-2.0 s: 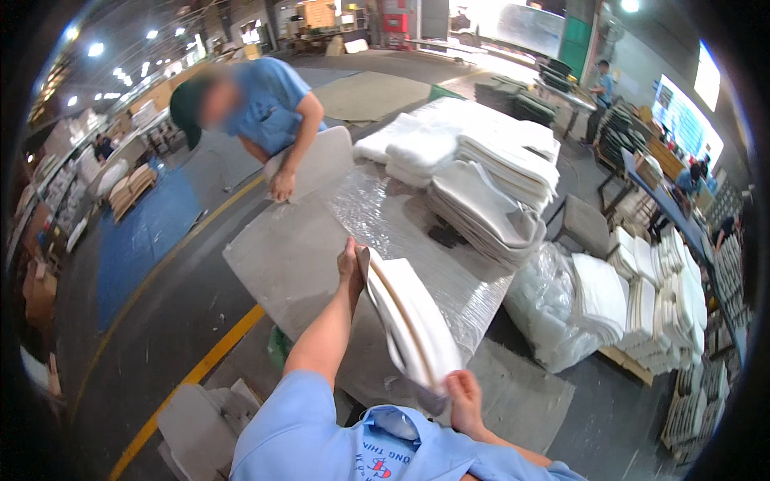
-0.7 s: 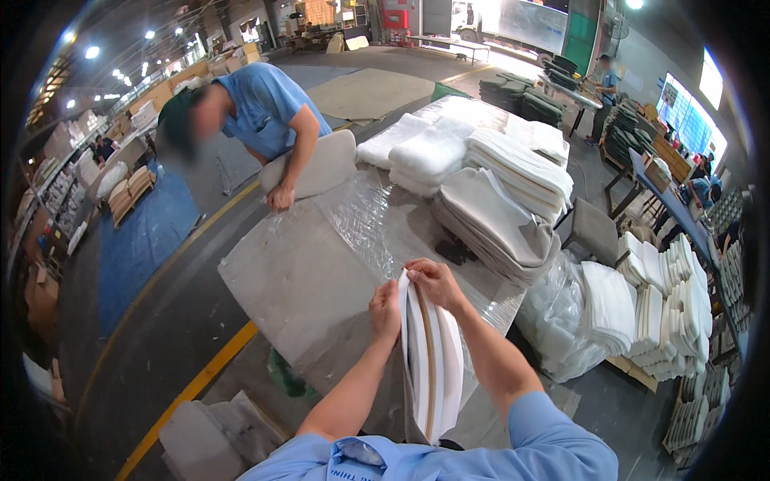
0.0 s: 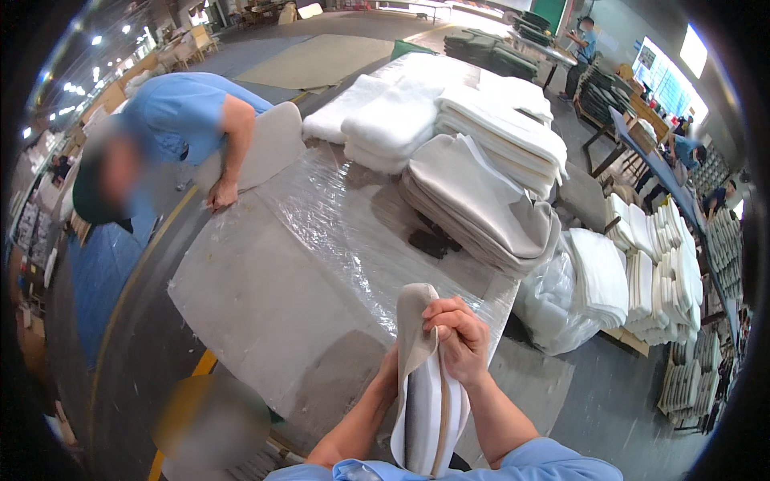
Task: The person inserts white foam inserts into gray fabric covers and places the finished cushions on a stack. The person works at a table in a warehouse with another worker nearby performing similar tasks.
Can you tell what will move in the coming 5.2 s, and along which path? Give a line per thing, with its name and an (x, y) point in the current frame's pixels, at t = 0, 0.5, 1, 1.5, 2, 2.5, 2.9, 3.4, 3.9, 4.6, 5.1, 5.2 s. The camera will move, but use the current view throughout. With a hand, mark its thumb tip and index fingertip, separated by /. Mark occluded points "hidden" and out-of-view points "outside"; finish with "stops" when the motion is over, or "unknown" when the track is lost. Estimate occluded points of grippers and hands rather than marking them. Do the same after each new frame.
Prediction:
gray fabric cushion with white foam insert: (427, 385) (413, 361) (413, 354) (416, 369) (431, 385) (408, 374) (407, 372) (393, 384) (392, 370) (409, 374) (423, 348) (405, 354)
left hand: (405, 334)/(421, 333) (382, 263)/(402, 290) (409, 269)/(411, 298) (374, 303)/(394, 299) (401, 368)/(423, 381) (383, 295)/(411, 313) (398, 225)/(428, 258) (403, 260)/(408, 271) (352, 235)/(370, 231) (371, 294)/(373, 271) (372, 437)/(383, 417) (367, 442)/(372, 420)
right hand: (430, 327)/(425, 328) (415, 330)/(412, 329) (414, 345)/(410, 342) (429, 333)/(424, 332) (463, 371)/(456, 366) (420, 364)/(416, 362) (400, 297)/(399, 296) (380, 311)/(378, 310) (415, 220)/(387, 222) (357, 239)/(348, 246) (423, 211)/(409, 232) (420, 218)/(408, 239)

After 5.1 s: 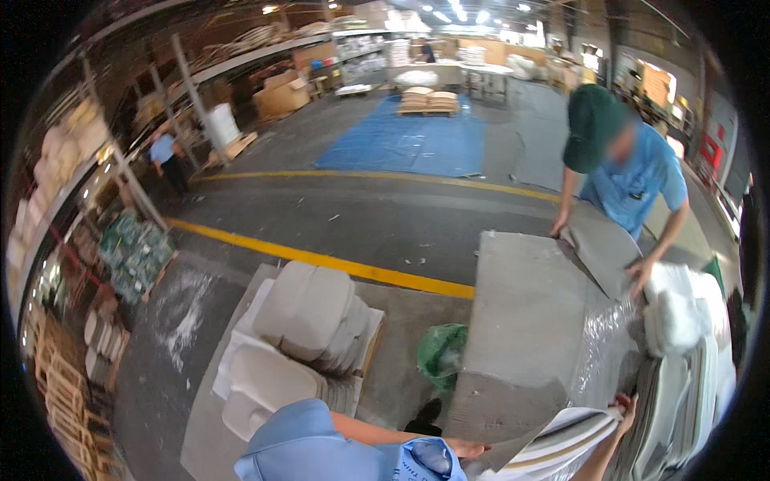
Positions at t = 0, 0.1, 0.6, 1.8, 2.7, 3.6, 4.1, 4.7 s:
gray fabric cushion with white foam insert: (556, 447) (546, 439) (538, 447) (518, 453) (531, 458) (545, 440) (531, 460) (535, 461)
left hand: (480, 452)/(486, 452) (476, 450)/(483, 445) (494, 420)/(506, 410) (477, 408)/(479, 396) (473, 429)/(480, 419) (455, 328)/(455, 303) (460, 362)/(466, 358) (481, 432)/(486, 418)
right hand: (634, 388)/(616, 390) (628, 390)/(611, 393) (625, 449)/(621, 439) (605, 461)/(591, 454) (617, 460)/(600, 452) (615, 459)/(610, 449) (616, 472)/(605, 463) (613, 473)/(600, 465)

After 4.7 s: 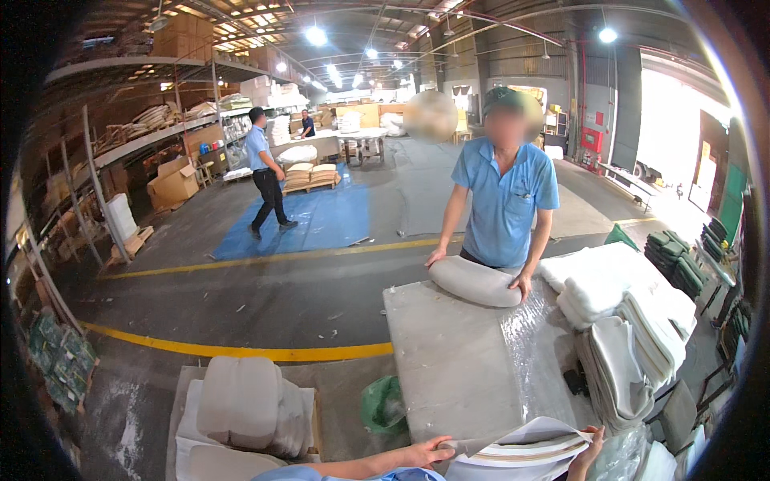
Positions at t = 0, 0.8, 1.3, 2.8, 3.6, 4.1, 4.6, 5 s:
gray fabric cushion with white foam insert: (523, 452) (525, 450) (517, 458) (514, 459) (517, 452) (523, 453) (507, 455) outside
left hand: (457, 448)/(458, 437) (450, 452)/(453, 447) (447, 449)/(448, 445) (443, 470)/(447, 457) (437, 469)/(442, 460) (445, 446)/(443, 433) (433, 409)/(443, 418) (407, 454)/(416, 456)
right hand: (607, 426)/(591, 427) (596, 429)/(582, 435) (588, 430)/(581, 430) (579, 404)/(574, 406) (605, 408)/(577, 402) (595, 435)/(588, 431) (584, 457)/(567, 456) outside

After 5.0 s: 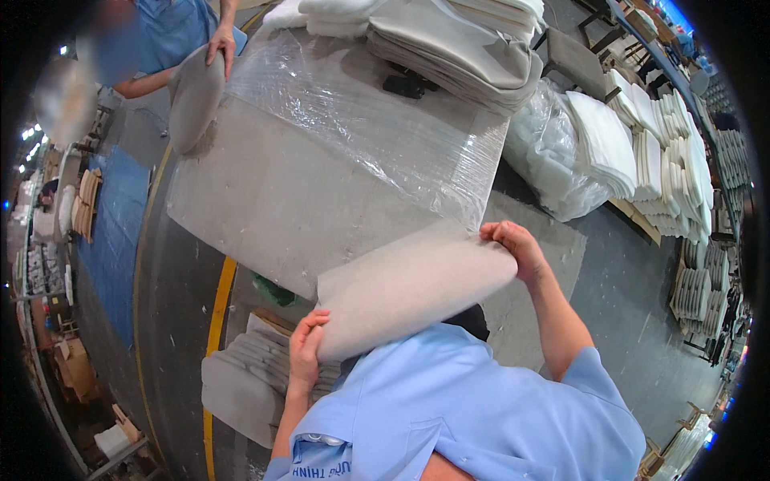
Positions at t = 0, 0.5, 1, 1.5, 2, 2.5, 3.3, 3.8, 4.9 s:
gray fabric cushion with white foam insert: (411, 289) (422, 280) (407, 276) (419, 278) (415, 276) (413, 272) (407, 286) (412, 282) (429, 219)
left hand: (316, 331)/(325, 321) (381, 264)/(368, 241) (363, 253)/(354, 248) (358, 252)/(354, 254) (351, 259)/(346, 261) (347, 256)/(343, 259) (344, 260)/(337, 252) (384, 309)/(393, 288) (316, 260)/(292, 240)
right hand: (497, 222)/(489, 232) (446, 225)/(448, 213) (425, 206)/(421, 217) (426, 207)/(426, 218) (422, 208)/(422, 217) (426, 203)/(428, 212) (424, 207)/(426, 194) (449, 297)/(447, 269) (542, 191)/(547, 169)

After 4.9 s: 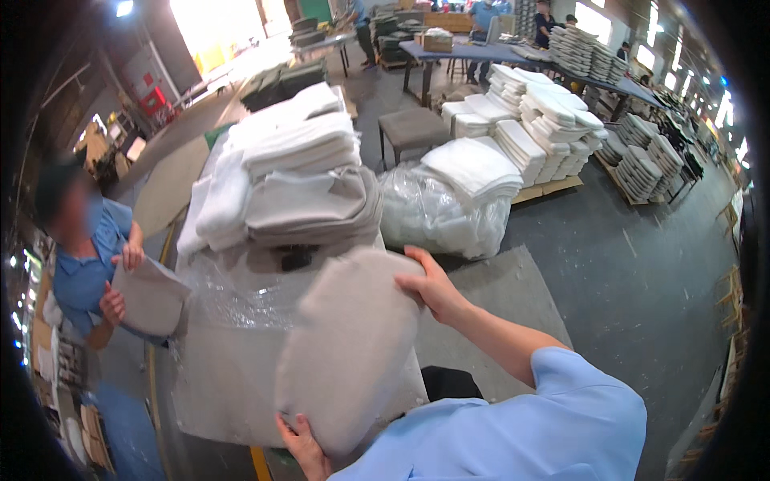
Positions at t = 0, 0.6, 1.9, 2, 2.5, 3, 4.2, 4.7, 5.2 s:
gray fabric cushion with white foam insert: (349, 349) (335, 385) (384, 386) (387, 389) (375, 387) (381, 393) (378, 398) (370, 398) (377, 392)
left hand: (301, 417)/(281, 414) (278, 419)/(295, 406) (339, 387)/(337, 392) (341, 389)/(339, 394) (323, 397)/(320, 391) (345, 414)/(347, 413) (310, 446)/(324, 440) (306, 430)/(320, 428) (382, 422)/(369, 408)
right hand: (395, 279)/(402, 256) (373, 389)/(337, 368) (356, 359)/(359, 356) (358, 361)/(361, 358) (351, 358)/(352, 351) (381, 380)/(385, 367) (400, 324)/(397, 335) (387, 333)/(387, 331) (396, 398)/(392, 377)

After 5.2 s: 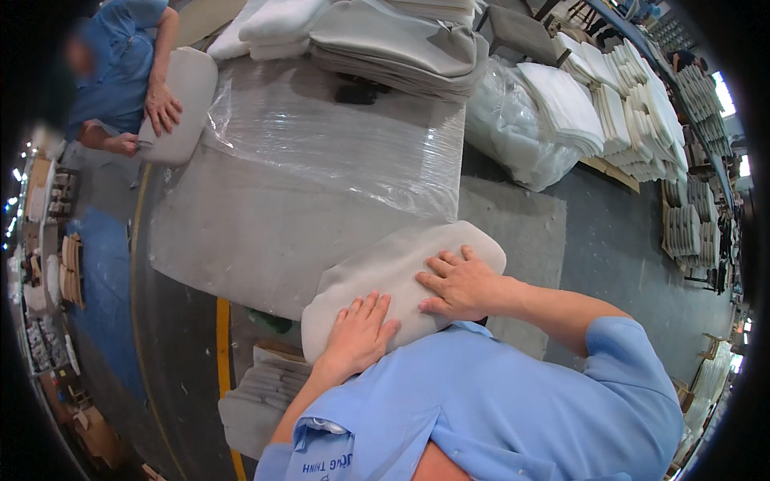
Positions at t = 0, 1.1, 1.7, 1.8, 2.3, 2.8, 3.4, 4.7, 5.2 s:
gray fabric cushion with white foam insert: (401, 285) (399, 292) (393, 279) (395, 285) (365, 235) (369, 233) (357, 240) (394, 373) (394, 467)
left hand: (393, 323)/(382, 297) (317, 320)/(325, 308) (291, 310)/(298, 300) (299, 319)/(300, 304) (352, 280)/(333, 256) (375, 247)/(351, 220) (326, 245)/(296, 236) (399, 421)/(398, 410) outside
right hand: (423, 304)/(423, 273) (470, 230)/(455, 234) (474, 211)/(455, 213) (474, 222)/(459, 214) (399, 231)/(393, 196) (391, 237)/(381, 202) (397, 227)/(380, 192) (391, 316)/(379, 294) (399, 439)/(387, 426)

